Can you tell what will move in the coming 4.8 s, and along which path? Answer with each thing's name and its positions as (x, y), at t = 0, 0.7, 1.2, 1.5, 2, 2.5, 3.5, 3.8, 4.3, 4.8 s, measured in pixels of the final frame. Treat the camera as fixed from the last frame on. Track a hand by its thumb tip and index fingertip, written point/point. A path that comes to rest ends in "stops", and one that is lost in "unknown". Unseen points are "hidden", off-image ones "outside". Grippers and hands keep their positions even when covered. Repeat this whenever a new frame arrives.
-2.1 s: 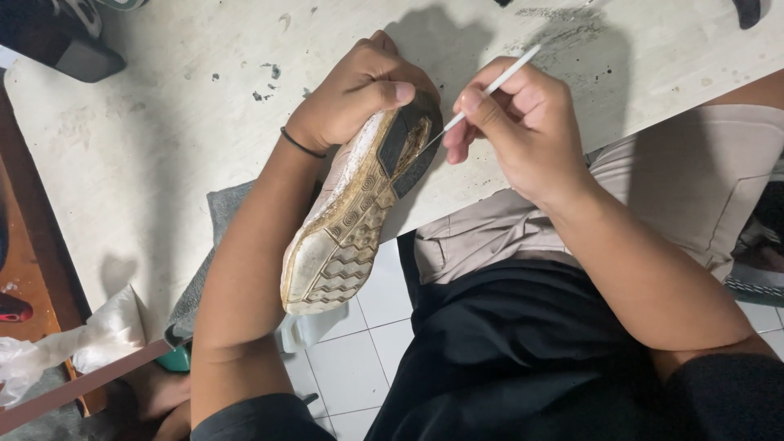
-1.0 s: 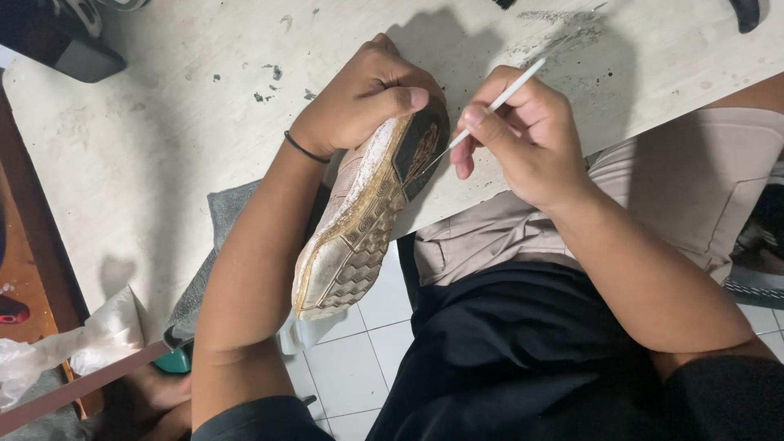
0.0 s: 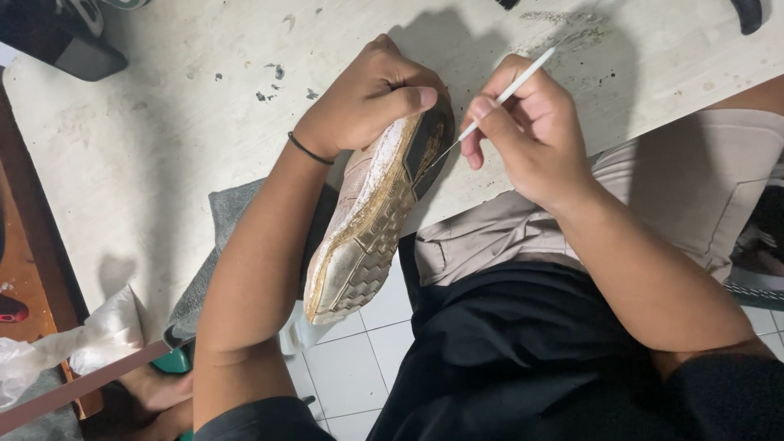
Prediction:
white-handled metal pick: (501, 98) (507, 98) (519, 88) (506, 103) (511, 94) (512, 91) (504, 110) (522, 89) (500, 110) (505, 96)
left hand: (437, 92)/(390, 114) (435, 92)/(399, 118) (437, 89)/(402, 120) (437, 90)/(400, 118) (439, 89)/(399, 120) (437, 87)/(423, 123) (437, 88)/(420, 126) (441, 90)/(401, 119) (436, 91)/(396, 119) (438, 87)/(446, 119)
right hand: (473, 106)/(478, 117) (479, 103)/(483, 114) (490, 90)/(497, 103) (478, 109)/(480, 124) (481, 99)/(486, 115) (482, 99)/(489, 109) (473, 116)/(475, 130) (491, 90)/(500, 104) (472, 117)/(477, 130) (476, 101)/(481, 115)

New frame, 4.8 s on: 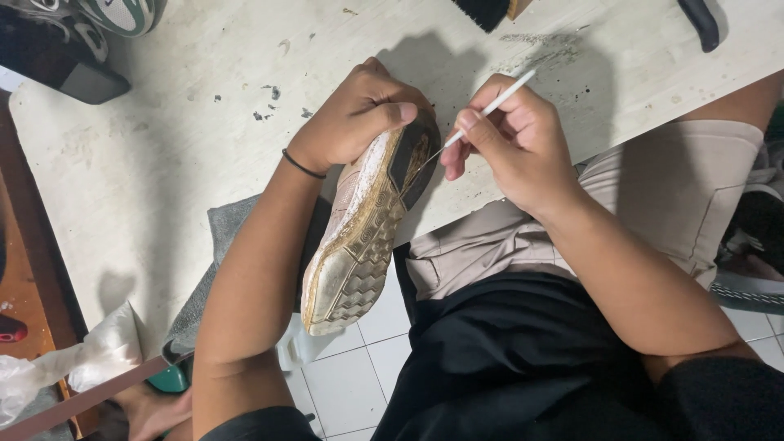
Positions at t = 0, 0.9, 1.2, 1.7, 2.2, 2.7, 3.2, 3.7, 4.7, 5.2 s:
white-handled metal pick: (485, 111) (482, 110) (485, 112) (487, 112) (486, 117) (492, 114) (489, 114) (492, 112) (508, 102) (510, 109)
right hand: (459, 117)/(464, 130) (458, 117)/(461, 127) (460, 118)/(461, 129) (459, 114)/(462, 126) (457, 123)/(458, 133) (462, 119)/(465, 129) (458, 120)/(459, 130) (463, 114)/(466, 125) (480, 103)/(487, 114) (481, 106)/(488, 122)

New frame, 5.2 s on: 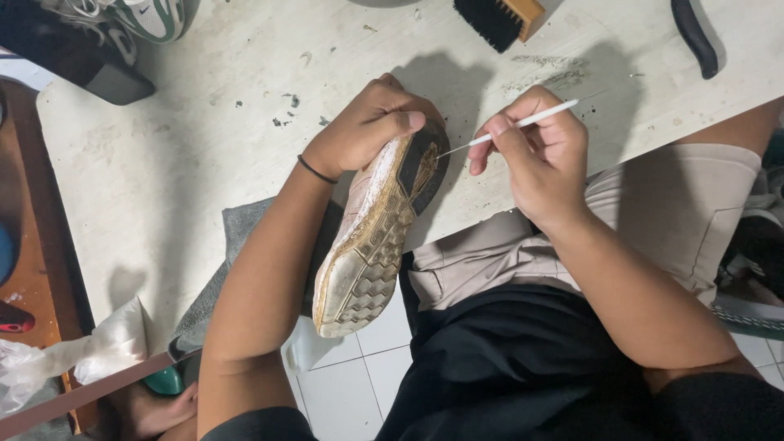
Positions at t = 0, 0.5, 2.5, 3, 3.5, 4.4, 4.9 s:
pale pink sneaker with dirty sole: (377, 229) (372, 231) (374, 230) (376, 231) (377, 232) (368, 243) (360, 224)
white-handled metal pick: (519, 124) (520, 122) (516, 110) (521, 110) (538, 101) (565, 80) (571, 76)
left hand: (430, 113)/(432, 149) (430, 110)/(400, 148) (432, 114)/(402, 152) (436, 115)/(404, 154) (438, 119)/(409, 155) (426, 113)/(370, 131) (416, 103)/(369, 127)
right hand: (492, 121)/(498, 136) (499, 116)/(497, 134) (502, 104)/(490, 126) (504, 107)/(494, 127) (521, 95)/(509, 116) (553, 71)/(543, 94) (563, 71)/(552, 91)

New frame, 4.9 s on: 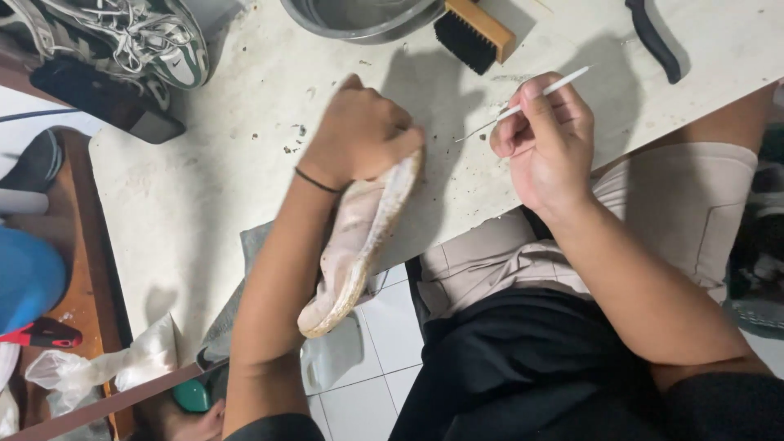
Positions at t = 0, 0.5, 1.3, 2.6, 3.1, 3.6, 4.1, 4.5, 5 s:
white-handled metal pick: (541, 93) (524, 118) (499, 124) (500, 121) (498, 124) (497, 129) (508, 120) (495, 131) (514, 120)
left hand: (409, 126)/(369, 149) (403, 122)/(425, 153) (420, 137)/(429, 156) (421, 135)/(436, 154) (422, 133)/(437, 152) (422, 133)/(439, 151) (422, 132)/(439, 152) (421, 132)/(425, 153) (426, 134)/(440, 154)
right hand: (534, 90)/(527, 107) (506, 113)/(493, 133) (477, 125)/(467, 144) (479, 122)/(474, 136) (478, 123)/(473, 136) (479, 128)/(472, 138) (482, 127)/(474, 137) (477, 130)/(470, 140) (484, 127)/(477, 136)

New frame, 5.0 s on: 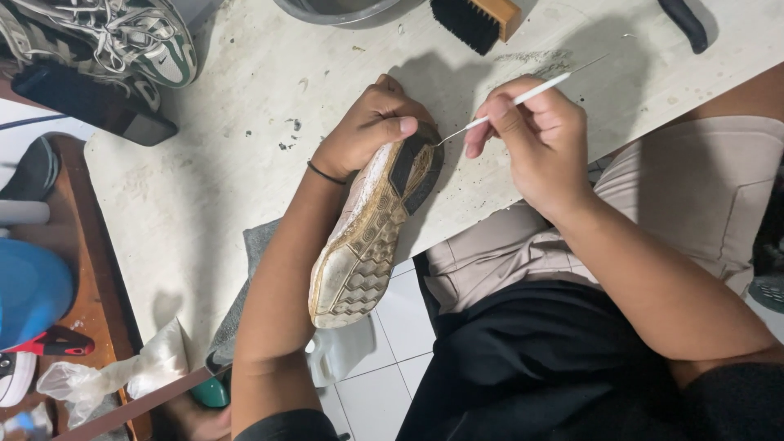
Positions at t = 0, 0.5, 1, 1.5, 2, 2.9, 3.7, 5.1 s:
white-handled metal pick: (516, 102) (511, 101) (504, 104) (499, 110) (495, 115) (501, 115) (509, 104) (513, 103)
left hand: (421, 122)/(437, 142) (419, 122)/(430, 146) (418, 121)/(439, 143) (419, 121)/(428, 142) (431, 128)/(402, 154) (422, 119)/(386, 138) (421, 121)/(430, 144) (420, 119)/(437, 143)

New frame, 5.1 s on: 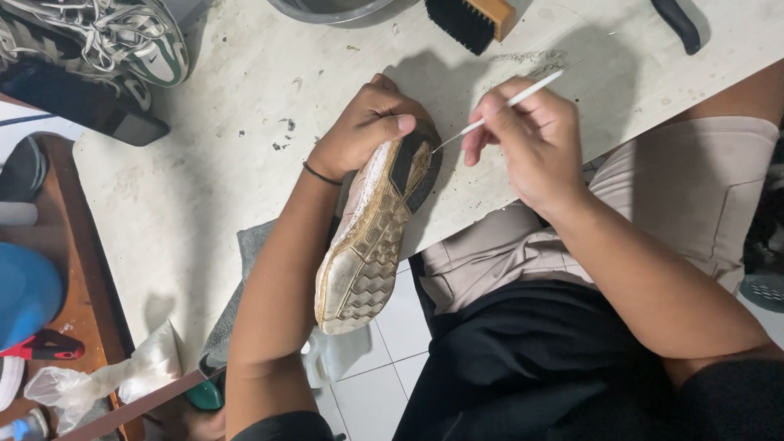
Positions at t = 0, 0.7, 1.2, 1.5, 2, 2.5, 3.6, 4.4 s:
white-handled metal pick: (510, 103) (516, 99) (521, 95) (500, 110) (509, 104) (525, 91) (497, 110) (504, 100)
left hand: (417, 120)/(434, 143) (419, 120)/(387, 141) (419, 120)/(426, 145) stops

